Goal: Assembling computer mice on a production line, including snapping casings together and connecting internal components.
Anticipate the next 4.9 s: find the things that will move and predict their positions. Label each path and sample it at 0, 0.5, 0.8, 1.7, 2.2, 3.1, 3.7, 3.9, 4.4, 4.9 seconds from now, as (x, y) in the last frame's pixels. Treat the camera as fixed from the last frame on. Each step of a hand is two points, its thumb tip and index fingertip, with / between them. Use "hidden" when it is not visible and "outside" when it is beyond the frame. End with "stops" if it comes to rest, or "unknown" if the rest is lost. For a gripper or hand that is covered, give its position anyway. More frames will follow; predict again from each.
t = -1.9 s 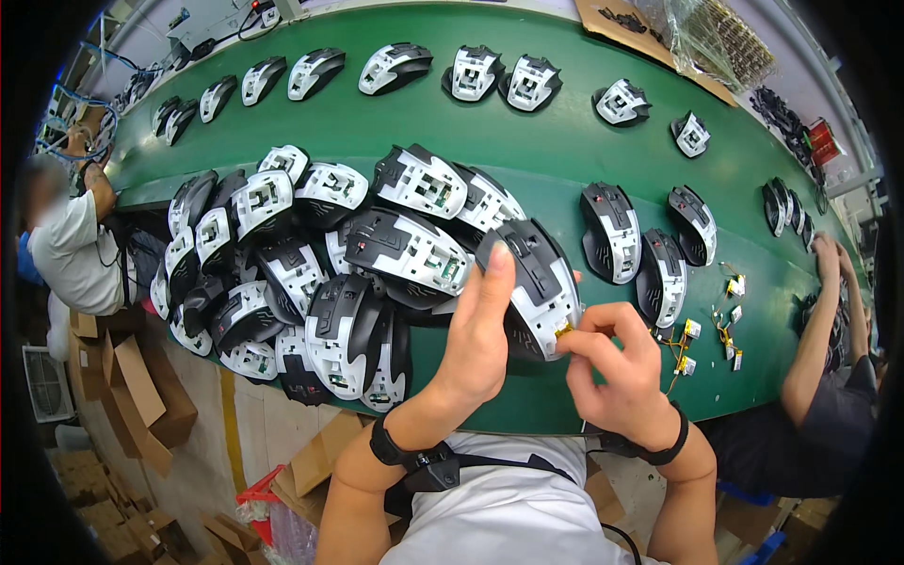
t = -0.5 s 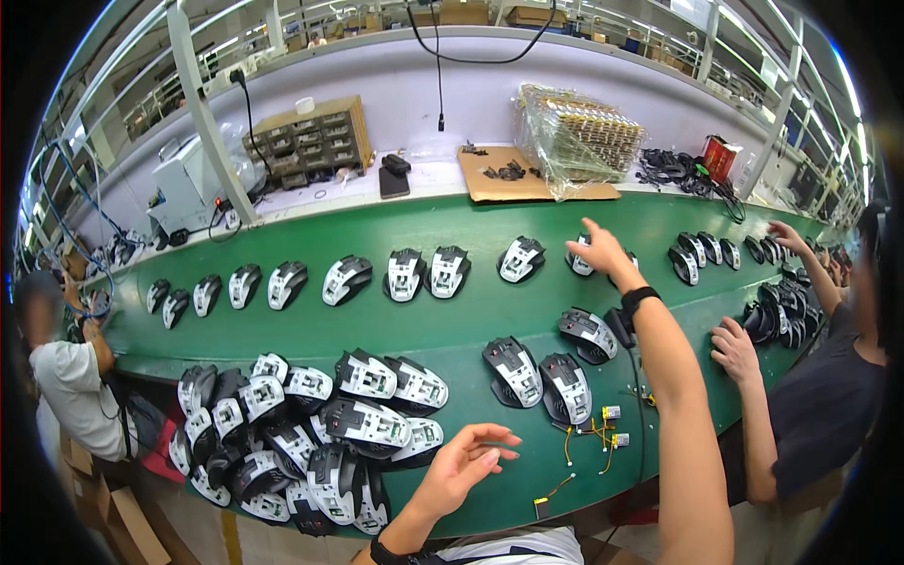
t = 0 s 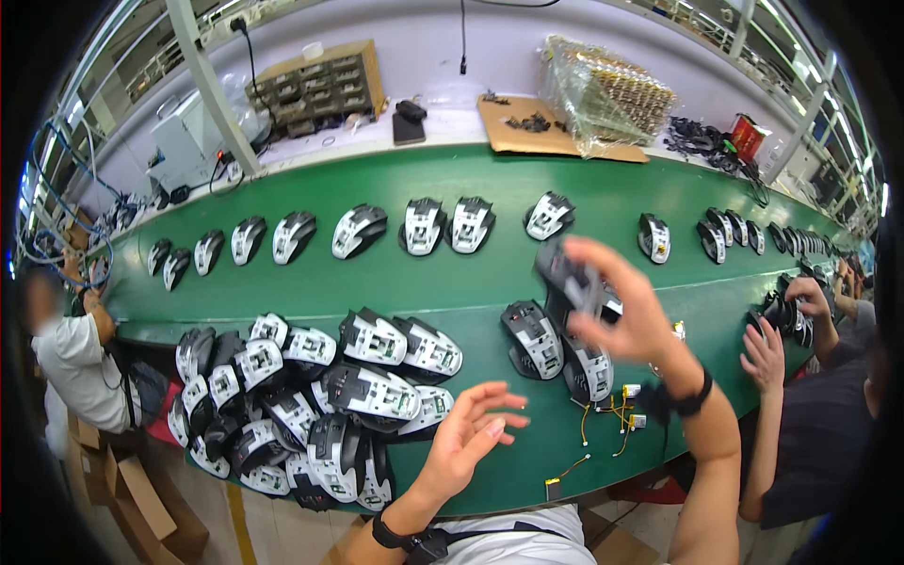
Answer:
black and white mouse: (571, 280) (443, 412) (453, 420) (467, 426) (463, 420) (471, 418) (463, 416) (460, 413) (463, 418) (449, 420)
small wired battery: (554, 489) (554, 489) (554, 489) (532, 472) hidden hidden hidden hidden hidden hidden
left hand: (500, 423)/(503, 384) (383, 393)/(443, 355) (411, 401)/(466, 365) (456, 429)/(479, 368) (419, 400)/(475, 366) (429, 380)/(478, 369) (426, 378)/(468, 372) (422, 375)/(463, 369) (422, 382)/(471, 371) (409, 422)/(456, 358)
right hand: (583, 315)/(576, 247) (577, 473)/(570, 464) (606, 453)/(614, 438) (551, 444)/(550, 433) (524, 449)/(532, 440) (528, 456)/(521, 444) (518, 436)/(499, 431) (514, 431)/(498, 425) (515, 452)/(495, 444) (523, 437)/(504, 419)

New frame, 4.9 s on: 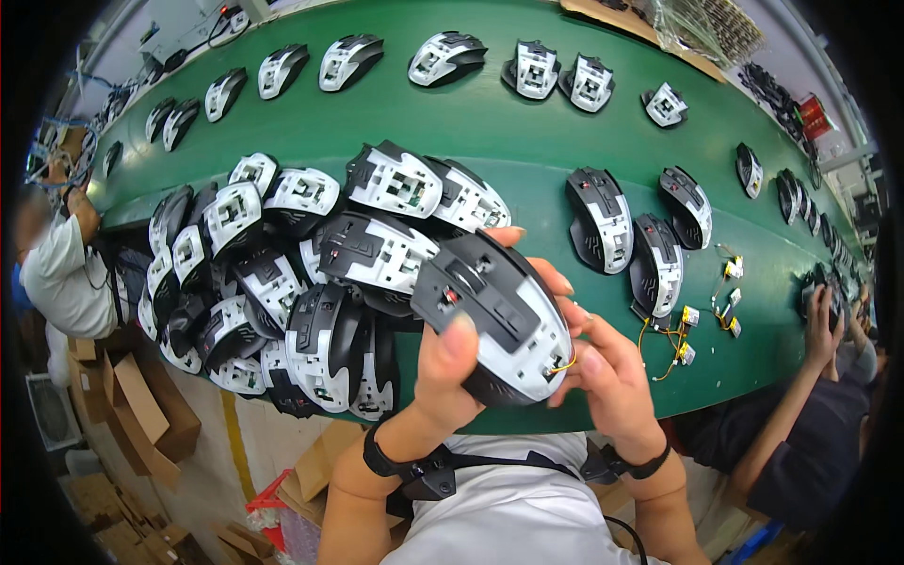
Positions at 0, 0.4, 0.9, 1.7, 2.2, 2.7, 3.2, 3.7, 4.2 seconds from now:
black and white mouse: (494, 318) (495, 340) (481, 309) (491, 311) (514, 327) (506, 314) (499, 308) (503, 311) (499, 317)
small wired battery: hidden (569, 334) (555, 368) (535, 373) (548, 376) (551, 347) (549, 341) (544, 350) (540, 359)
left hand: (446, 322)/(513, 226) (479, 387)/(518, 242) (396, 274)/(504, 228) (428, 254)/(526, 239) (494, 289)/(546, 261) (446, 256)/(530, 245) (440, 255)/(523, 241) (472, 262)/(524, 252) (442, 269)/(529, 247)
right hand: (578, 352)/(550, 321) (569, 341)/(566, 291) (569, 372)/(567, 343) (555, 396)/(550, 371) (555, 375)/(576, 353) (545, 397)/(587, 406) (545, 390)/(570, 413) (549, 393)/(565, 402) (559, 365)/(571, 345)

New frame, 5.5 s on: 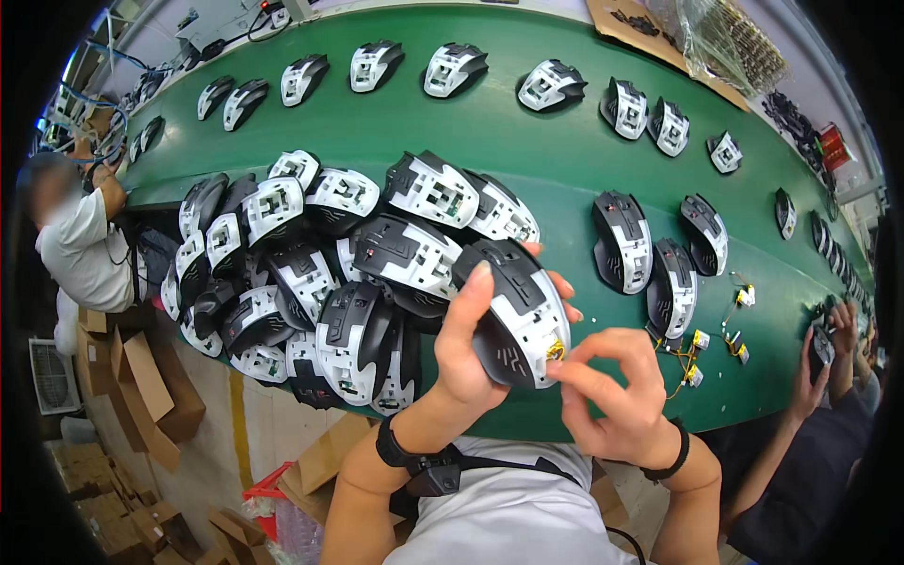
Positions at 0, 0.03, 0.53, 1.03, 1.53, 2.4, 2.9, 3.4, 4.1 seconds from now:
black and white mouse: (514, 312) (520, 310) (535, 322) (541, 327) (509, 314) (551, 323) (783, 200) (787, 217) (787, 217)
black and white mouse: (670, 127) (670, 127) (670, 127) (670, 127) (670, 127) (670, 127) (670, 127) (670, 127) (763, 171)
small wired battery: (555, 352) (560, 350) (564, 372) (566, 383) (549, 355) (586, 360) hidden hidden (797, 240)
left hand: (450, 263)/(538, 244) (457, 264)/(543, 245) (474, 271)/(562, 255) (508, 281)/(571, 266) (447, 268)/(536, 248) (528, 353)/(542, 230) unknown
right hand: (577, 388)/(554, 372) (580, 383)/(559, 368) (573, 385)/(592, 354) (566, 386)/(592, 366) (558, 396)/(556, 372) (541, 411)/(583, 295) (760, 191)/(775, 189) (704, 124)/(716, 104) (697, 146)/(702, 115)

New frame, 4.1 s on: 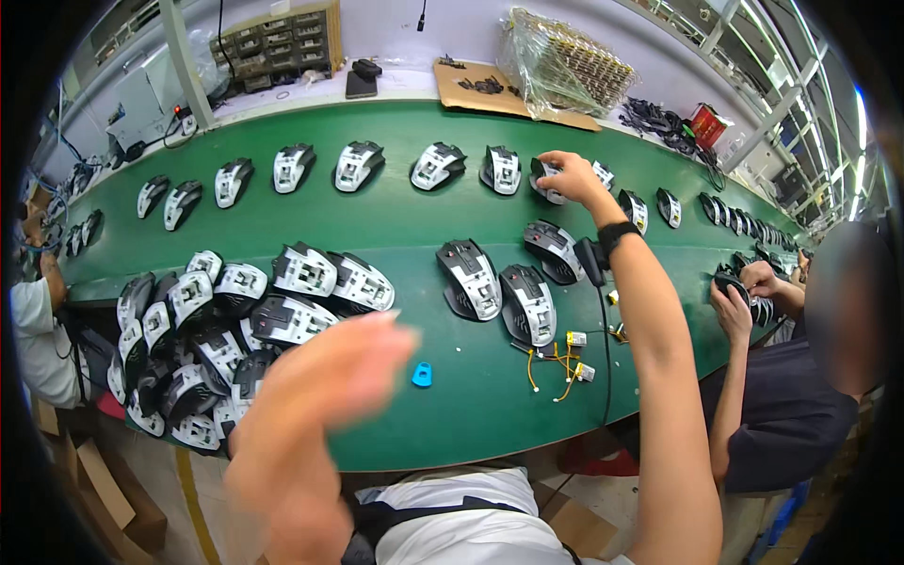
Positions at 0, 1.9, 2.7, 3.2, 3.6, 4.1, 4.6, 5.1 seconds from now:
black and white mouse: (548, 179) (437, 408) (433, 362) (425, 357) (409, 352) (412, 350) (416, 351) (421, 350)
small wired battery: (585, 371) hidden (528, 372) (523, 366) hidden hidden hidden hidden
left hand: (349, 432)/(376, 327) (448, 393)/(469, 353) (450, 365)/(454, 291) (425, 336)/(451, 292) (365, 299)/(425, 285) stops
right hand: (540, 185)/(543, 157) (558, 378)/(555, 366) (481, 304)/(482, 300) (487, 312)/(497, 290) (460, 387)/(443, 367) (453, 395)/(446, 379) (456, 393)/(451, 385) (453, 392)/(454, 386)

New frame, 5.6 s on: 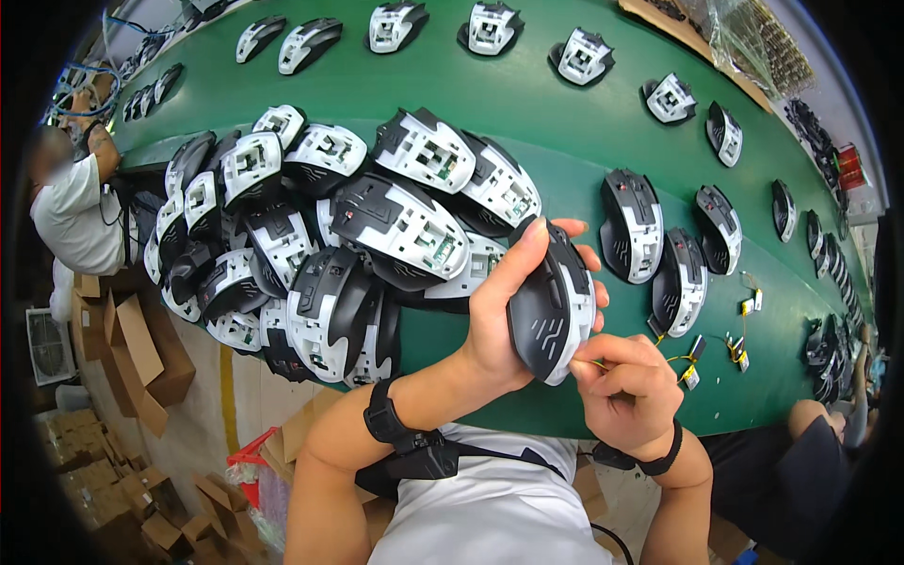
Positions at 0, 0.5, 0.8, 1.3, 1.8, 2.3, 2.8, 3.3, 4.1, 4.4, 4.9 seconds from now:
small wired battery: hidden hidden hidden hidden hidden hidden hidden hidden (610, 322) (607, 301) (596, 359)
left hand: (513, 220)/(582, 228) (512, 221)/(583, 225) (516, 224)/(585, 227) (503, 217)/(575, 219) (495, 221)/(563, 219) (498, 220)/(584, 223) (521, 227)/(577, 223) (498, 219)/(571, 213) (520, 231)/(584, 228) (527, 244)/(584, 227) (505, 218)/(585, 222)
right hand: (567, 359)/(599, 377) (563, 362)/(598, 378) (563, 371)/(589, 386) (573, 365)/(594, 387) (564, 374)/(581, 395) (568, 378)/(588, 390) (560, 387)/(575, 388) (607, 366)/(607, 347) (586, 335)/(619, 300) (609, 319)/(615, 277) (587, 373)/(596, 354)

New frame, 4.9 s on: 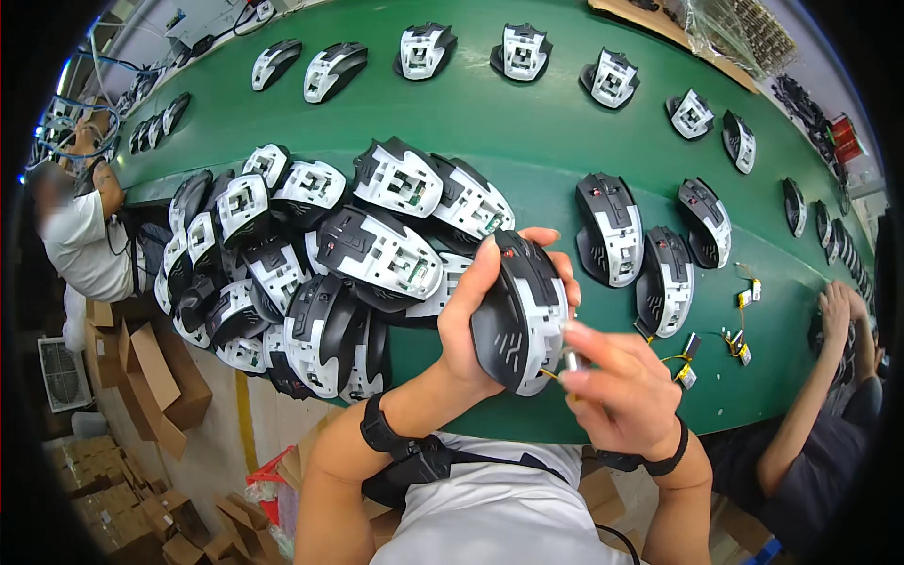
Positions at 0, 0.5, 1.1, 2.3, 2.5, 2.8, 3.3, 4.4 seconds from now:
black and white mouse: (518, 314) (515, 313) (512, 310) (542, 328) (525, 311) (526, 317) (523, 310) (499, 294)
small wired battery: (572, 367) (542, 385) (537, 380) (560, 382) (547, 359) (560, 364) (553, 359) (535, 328)
left hand: (473, 239)/(556, 233) (473, 235)/(554, 229) (463, 235)/(550, 224) (515, 257)/(588, 257) (481, 241)/(565, 239) (463, 247)/(546, 227) (479, 236)/(549, 232) (434, 230)/(508, 216)
right hand: (567, 381)/(568, 363) (550, 404)/(554, 396) (537, 398)/(553, 381) (547, 389)/(578, 372) (548, 380)/(565, 370) (559, 373)/(571, 363) (569, 368)/(568, 359) (546, 369)/(534, 344)

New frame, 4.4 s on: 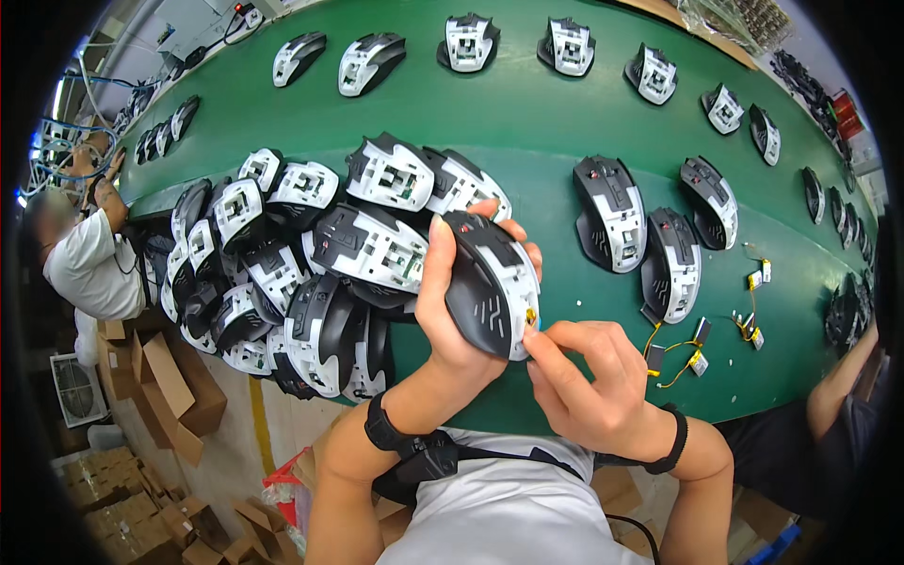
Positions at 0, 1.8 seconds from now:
small wired battery: (531, 319) (535, 342)
left hand: (420, 224)/(497, 204) (447, 228)/(525, 210)
right hand: (546, 362)/(530, 336) (565, 373)/(541, 354)

